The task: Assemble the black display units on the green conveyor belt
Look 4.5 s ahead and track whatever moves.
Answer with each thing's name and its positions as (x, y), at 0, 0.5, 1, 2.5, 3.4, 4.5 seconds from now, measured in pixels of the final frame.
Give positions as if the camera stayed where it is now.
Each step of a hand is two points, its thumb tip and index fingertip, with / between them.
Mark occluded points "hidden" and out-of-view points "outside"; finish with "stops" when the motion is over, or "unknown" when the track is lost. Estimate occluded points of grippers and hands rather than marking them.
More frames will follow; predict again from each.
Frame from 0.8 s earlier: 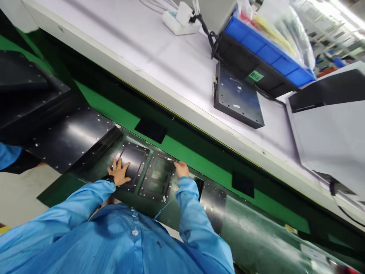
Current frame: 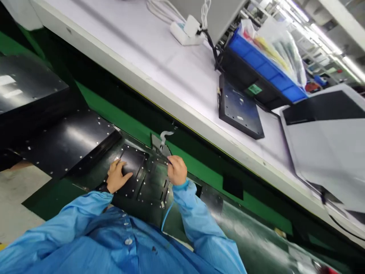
black hinged fixture case: (143, 175) (146, 177) (146, 177) (146, 177) (146, 177) (152, 183)
black display panel: (161, 147) (159, 199) (159, 182) (157, 190) (158, 187) (166, 182)
left hand: (131, 173)/(128, 163) (153, 203)/(154, 196) (157, 183)/(155, 181) (159, 168)/(154, 167) (141, 203)/(139, 197) (137, 182)/(135, 183)
right hand: (169, 161)/(165, 156) (173, 192)/(175, 182) (158, 207)/(159, 187) (172, 176)/(175, 181) (159, 214)/(164, 212) (162, 187)/(159, 184)

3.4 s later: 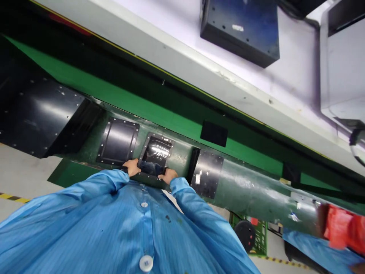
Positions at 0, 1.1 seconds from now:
black display panel: (155, 155) (158, 148)
left hand: (140, 170)/(137, 165) (127, 152)/(126, 153)
right hand: (159, 177)/(164, 175) (154, 154)/(152, 152)

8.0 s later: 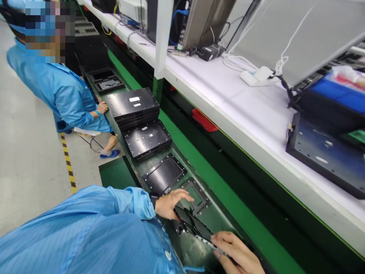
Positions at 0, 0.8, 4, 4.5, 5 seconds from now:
black display panel: (195, 227) (189, 206) (189, 200) (189, 200) (184, 197)
left hand: (183, 221)/(191, 202) (187, 206)/(186, 203) unknown
right hand: (217, 245)/(209, 243) (172, 231)/(183, 209) unknown

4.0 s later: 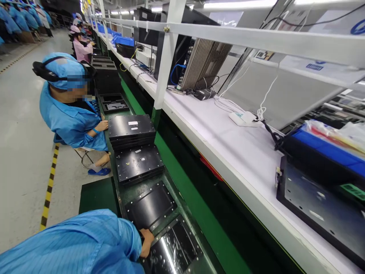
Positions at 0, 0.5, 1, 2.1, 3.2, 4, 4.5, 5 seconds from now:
black hinged fixture case: (163, 227) (161, 222) (160, 218) (175, 258) outside outside stops
black hinged fixture case: (139, 162) (139, 162) (139, 162) (139, 162) (139, 162) (148, 202) (165, 240) (162, 236)
black display panel: (176, 250) (176, 250) (168, 242) hidden hidden hidden hidden hidden

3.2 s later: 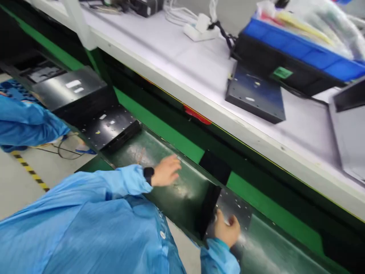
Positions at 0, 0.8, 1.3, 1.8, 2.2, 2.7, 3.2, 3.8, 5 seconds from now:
black hinged fixture case: (108, 126) (133, 155) (157, 171) (156, 172) (157, 174) (157, 172) (159, 169) stops
black display panel: (216, 167) (216, 167) (216, 167) (216, 167) (198, 151) (200, 141) (169, 186) (175, 178) (171, 180)
left hand: (174, 175)/(178, 169) (118, 156)/(118, 156) (157, 170)/(159, 165) unknown
right hand: (217, 206)/(226, 208) (135, 157)/(138, 152) (162, 162)/(165, 161) (182, 170)/(182, 168) (198, 159)/(211, 166) (205, 151)/(207, 149) (182, 184)/(182, 180) (167, 203)/(171, 184) (186, 172)/(187, 177)

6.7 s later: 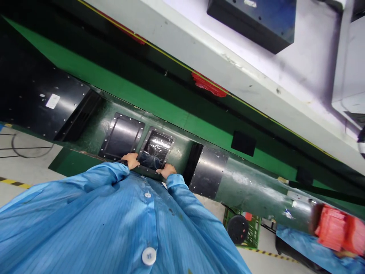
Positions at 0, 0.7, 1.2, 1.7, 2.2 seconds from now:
black hinged fixture case: (140, 146) (135, 145) (149, 150) (150, 150) (219, 177)
right hand: (157, 170)/(163, 169) (152, 158)/(159, 152) (160, 152)/(163, 148) unknown

